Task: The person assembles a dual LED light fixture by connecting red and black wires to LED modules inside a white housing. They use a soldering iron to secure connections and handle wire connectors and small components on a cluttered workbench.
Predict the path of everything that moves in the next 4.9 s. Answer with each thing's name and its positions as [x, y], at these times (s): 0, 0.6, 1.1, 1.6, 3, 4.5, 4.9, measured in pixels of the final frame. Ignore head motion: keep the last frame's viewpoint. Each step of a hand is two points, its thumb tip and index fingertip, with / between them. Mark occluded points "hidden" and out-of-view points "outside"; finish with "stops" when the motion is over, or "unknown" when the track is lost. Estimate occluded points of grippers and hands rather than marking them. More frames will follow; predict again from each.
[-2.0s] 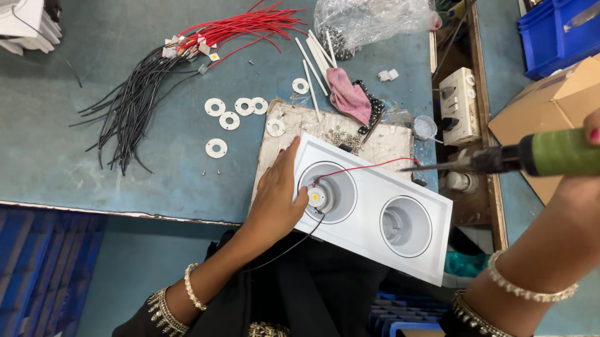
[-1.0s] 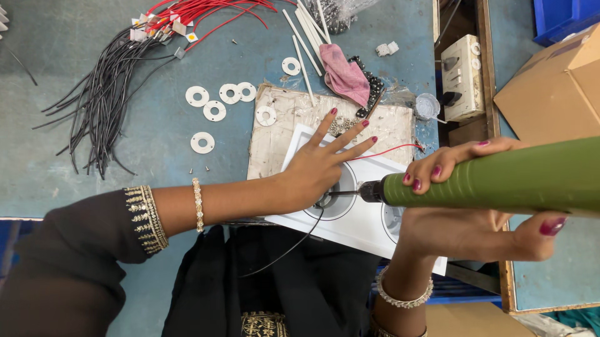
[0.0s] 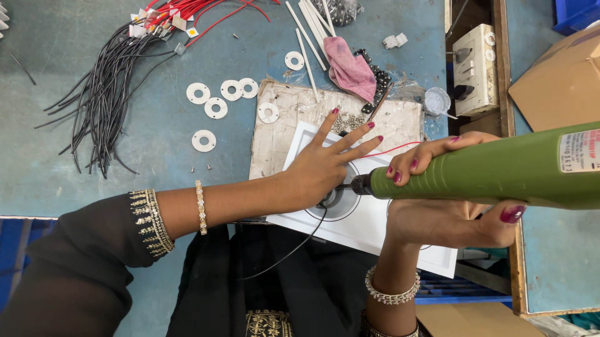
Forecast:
green electric screwdriver: [492, 169] [482, 161] [486, 158] [476, 159] outside outside outside
white dual light housing: [366, 206] [366, 205] [366, 209] [365, 200] [381, 202] [289, 198] [292, 193]
left hand: [333, 182]/[330, 182] [338, 182]/[339, 179] [337, 173]/[341, 170] [310, 178]/[301, 124] [315, 174]/[311, 136] [209, 193]/[214, 168] [147, 53]/[140, 48]
right hand: [525, 211]/[452, 158] [504, 199]/[436, 147] [493, 199]/[433, 146] [408, 137]/[430, 140] [599, 172]/outside [373, 197]/[380, 174] [409, 189]/[389, 176]

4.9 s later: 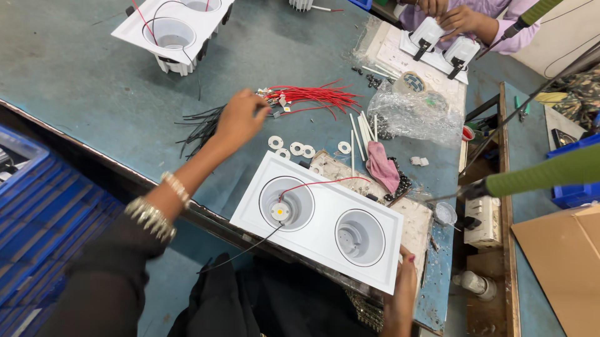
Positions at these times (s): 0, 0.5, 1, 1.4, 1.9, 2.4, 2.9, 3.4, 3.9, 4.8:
LED chip with red and black wires: hidden [288, 104] [314, 125] [368, 310] [364, 273] [356, 273] [353, 272] [352, 273] [349, 278] [353, 275]
white applicator stick: [456, 227] [456, 227] [456, 227] [456, 227] [455, 220] [445, 210] [446, 211] [447, 211] [441, 216] [444, 211]
left hand: [268, 111]/[265, 108] [289, 96]/[283, 96] [300, 127]/[314, 126] [362, 314]/[363, 306] [354, 275]/[354, 271] [346, 274]/[349, 271] [342, 272]/[346, 269] [342, 275]/[343, 271] [338, 279]/[342, 275] [343, 274]/[347, 273]
right hand: [410, 257]/[395, 246] [383, 259]/[381, 250] [432, 284]/[430, 277] [369, 321]/[369, 310] [457, 230]/[468, 219] [453, 207]/[453, 206] [450, 212]/[447, 211] [456, 211]/[454, 210] [446, 213]/[443, 214] [453, 213]/[448, 212]

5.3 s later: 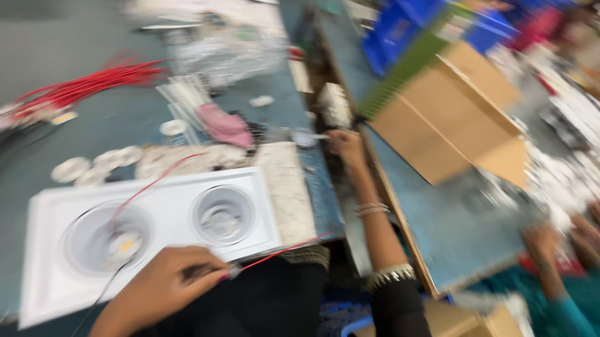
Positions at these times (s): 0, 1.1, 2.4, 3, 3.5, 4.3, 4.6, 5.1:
LED chip with red and black wires: [233, 271] [267, 243] [265, 255] [266, 255] [262, 251] [257, 250] [254, 252] [240, 259]
white applicator stick: [321, 137] [307, 248] [270, 267] [277, 265] [281, 255] [331, 194] [311, 146] [313, 146]
left hand: [217, 282]/[225, 269] [255, 252]/[261, 250] [253, 259]/[259, 267] [252, 259]/[259, 262] [252, 258]/[257, 258] [245, 257]/[250, 259] [244, 259]/[249, 260] [225, 265]/[234, 262]
right hand: [330, 132]/[327, 135] [323, 258]/[322, 248] [285, 282]/[283, 273] [297, 276]/[295, 267] [300, 258]/[294, 250] [345, 200]/[342, 197] [319, 145]/[320, 142] [337, 198]/[340, 202]

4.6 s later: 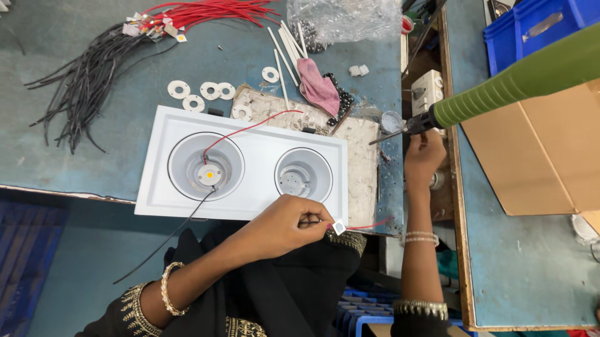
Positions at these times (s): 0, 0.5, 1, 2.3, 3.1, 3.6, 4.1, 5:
LED chip with red and black wires: [338, 227] [328, 230] [329, 198] [307, 181] [291, 182] stops
white plastic ring: [210, 90] [210, 90] [210, 90] [210, 90] [218, 92] [218, 99] [213, 76] [308, 191]
left hand: [328, 230]/[330, 232] [314, 230]/[321, 230] [312, 211]/[322, 198] [283, 177]/[283, 174] [220, 104]/[226, 81] [220, 102]/[219, 89] [216, 83]/[215, 76] [284, 204]/[298, 157]
right hand: [415, 134]/[417, 131] [423, 198]/[422, 202] [352, 224]/[337, 196] [316, 193]/[305, 185] [328, 197]/[306, 171] [347, 214]/[328, 182] [361, 217]/[347, 195] [314, 208]/[308, 181]

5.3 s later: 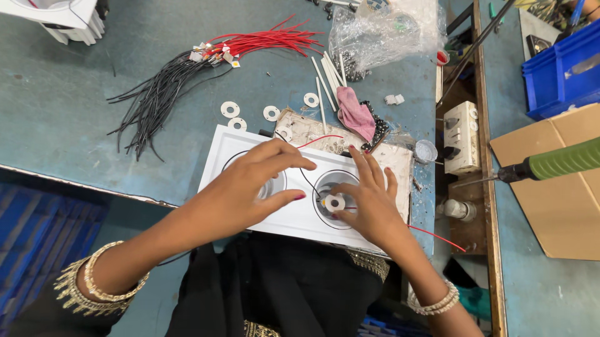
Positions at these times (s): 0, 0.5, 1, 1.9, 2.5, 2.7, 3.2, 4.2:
left hand: [303, 199]/[311, 168] [309, 193]/[317, 170] [340, 201]/[335, 203] [346, 193]/[341, 194] [343, 193]/[339, 194] [343, 195]/[338, 196] [340, 195]/[336, 196] [344, 195]/[341, 197]
right hand: [335, 220]/[332, 193] [329, 217]/[328, 194] [427, 254]/[415, 256] [380, 195]/[378, 196] stops

